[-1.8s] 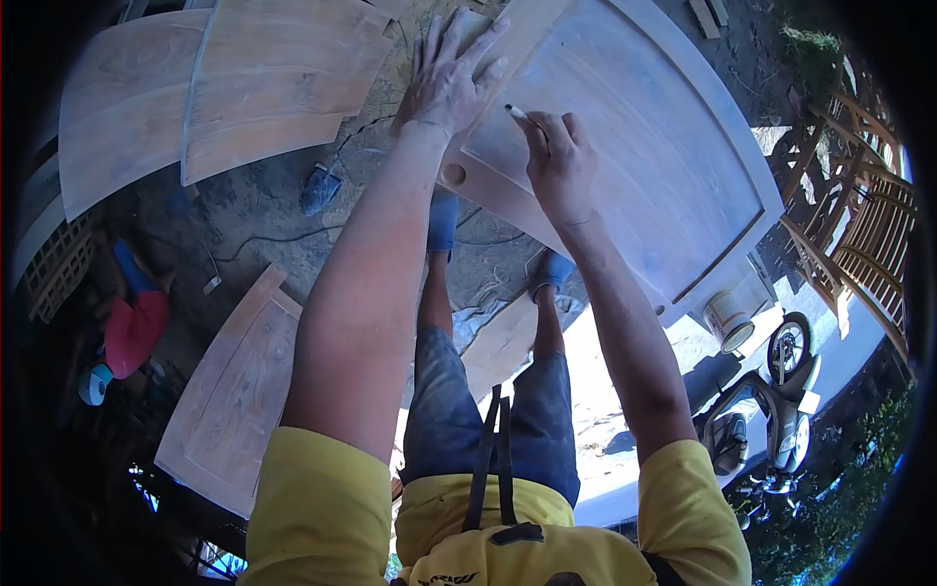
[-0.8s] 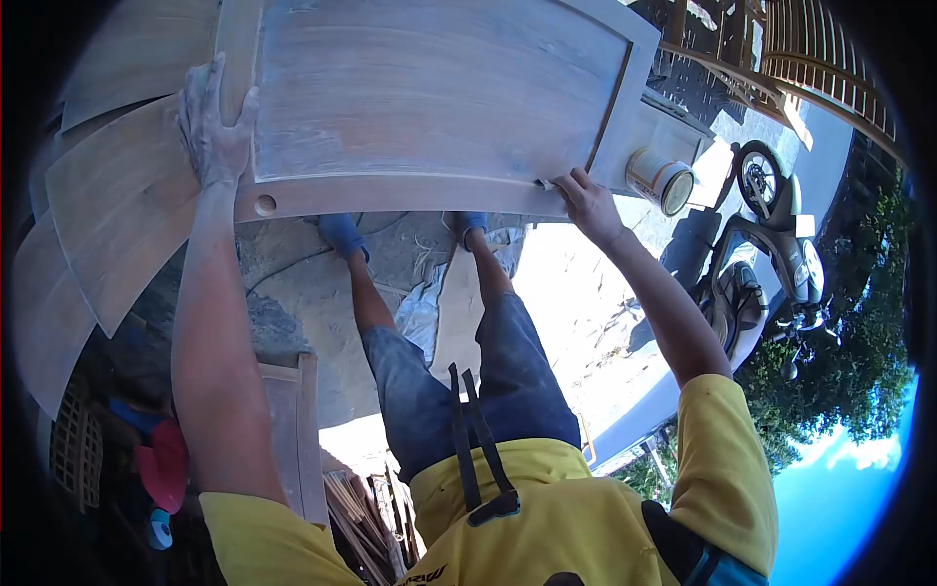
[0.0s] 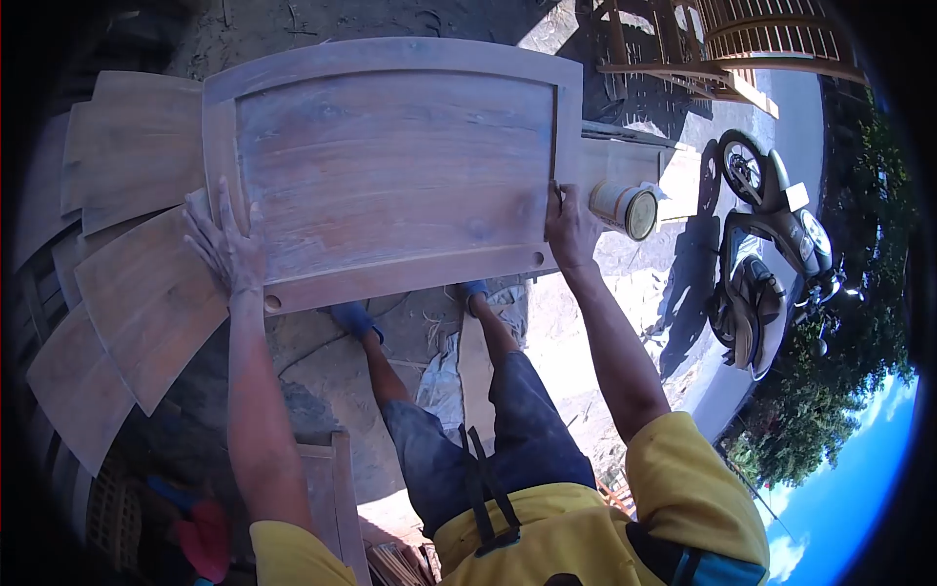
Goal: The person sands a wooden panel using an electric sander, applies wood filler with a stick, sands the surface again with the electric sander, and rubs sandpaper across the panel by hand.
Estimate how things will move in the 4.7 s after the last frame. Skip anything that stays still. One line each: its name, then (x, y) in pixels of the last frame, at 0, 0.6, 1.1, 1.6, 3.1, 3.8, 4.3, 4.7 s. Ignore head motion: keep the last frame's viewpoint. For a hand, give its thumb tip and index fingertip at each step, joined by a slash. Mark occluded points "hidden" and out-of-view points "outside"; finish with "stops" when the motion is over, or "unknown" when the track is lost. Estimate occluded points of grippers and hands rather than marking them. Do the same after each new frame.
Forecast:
folded piece of sandpaper: (553, 201) (546, 179) (546, 157) (548, 172) (548, 129) (545, 171) (541, 189) (547, 118)
left hand: (256, 202)/(224, 173) (381, 198)/(373, 148) stops
right hand: (551, 195)/(558, 194) (550, 187)/(545, 177) (551, 162)/(549, 154) (553, 179)/(548, 170) (553, 131)/(555, 124) (553, 180)/(550, 170) (550, 200)/(549, 191) (557, 133)/(554, 131)

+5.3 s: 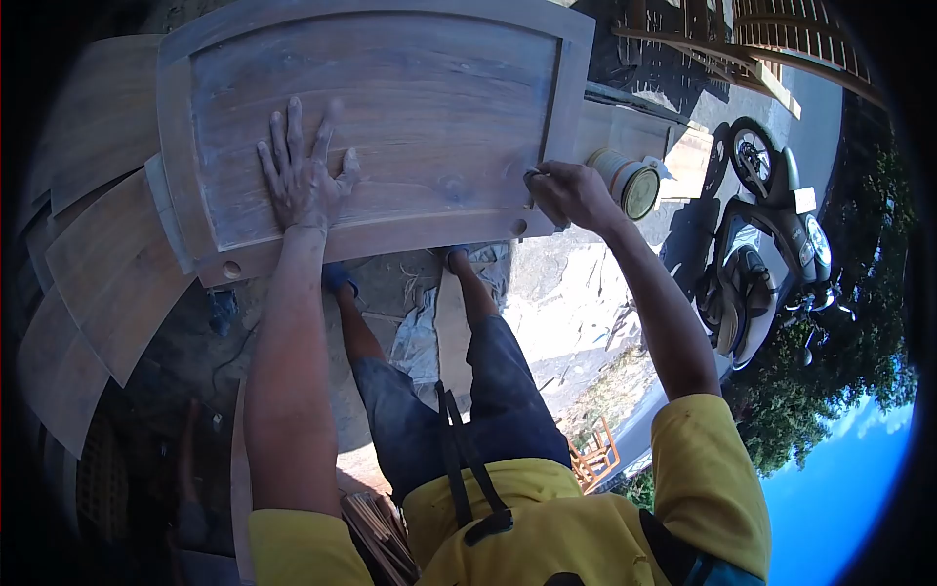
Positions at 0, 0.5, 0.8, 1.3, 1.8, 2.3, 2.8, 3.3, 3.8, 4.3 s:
folded piece of sandpaper: (533, 182) (466, 207) (533, 206) (438, 221) (470, 261) (553, 169) (554, 44) (553, 44) (551, 51) (548, 184)
right hand: (539, 181)/(534, 183) (479, 209)/(467, 202) (543, 215)/(533, 204) (441, 206)/(431, 206) (486, 256)/(460, 234) (550, 180)/(556, 179) (556, 54)/(558, 47) (556, 59)/(556, 56) (548, 72)/(554, 69) (545, 198)/(555, 182)

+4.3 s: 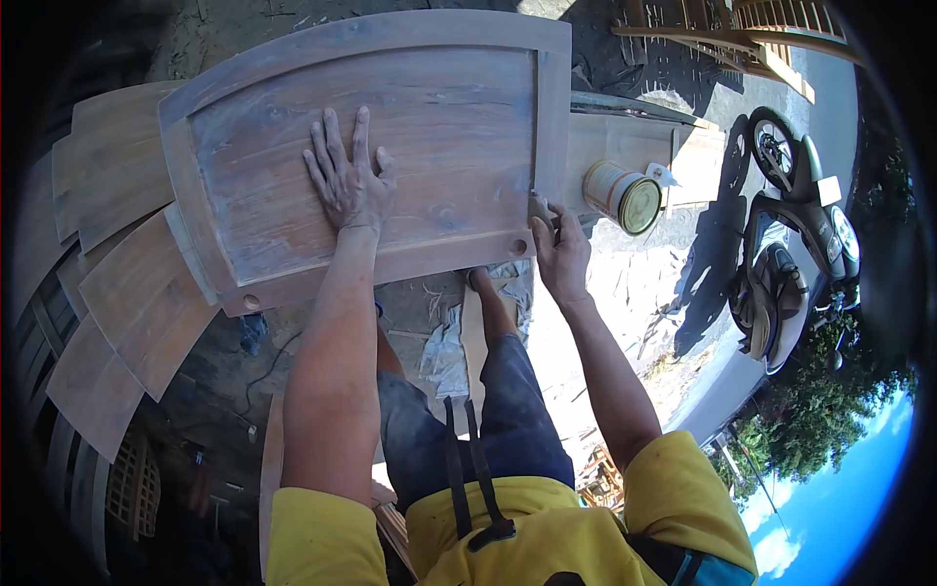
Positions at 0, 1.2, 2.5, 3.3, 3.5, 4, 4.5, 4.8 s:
folded piece of sandpaper: (539, 207) (215, 118) (545, 95) (380, 76) (500, 68) (253, 121) (258, 105) (201, 140)
right hand: (536, 222)/(545, 204) (241, 109)/(209, 111) (547, 76)/(553, 81) (397, 49)/(400, 67) (514, 55)/(503, 67) (264, 102)/(282, 103) (273, 85)/(286, 88) (193, 118)/(200, 116)

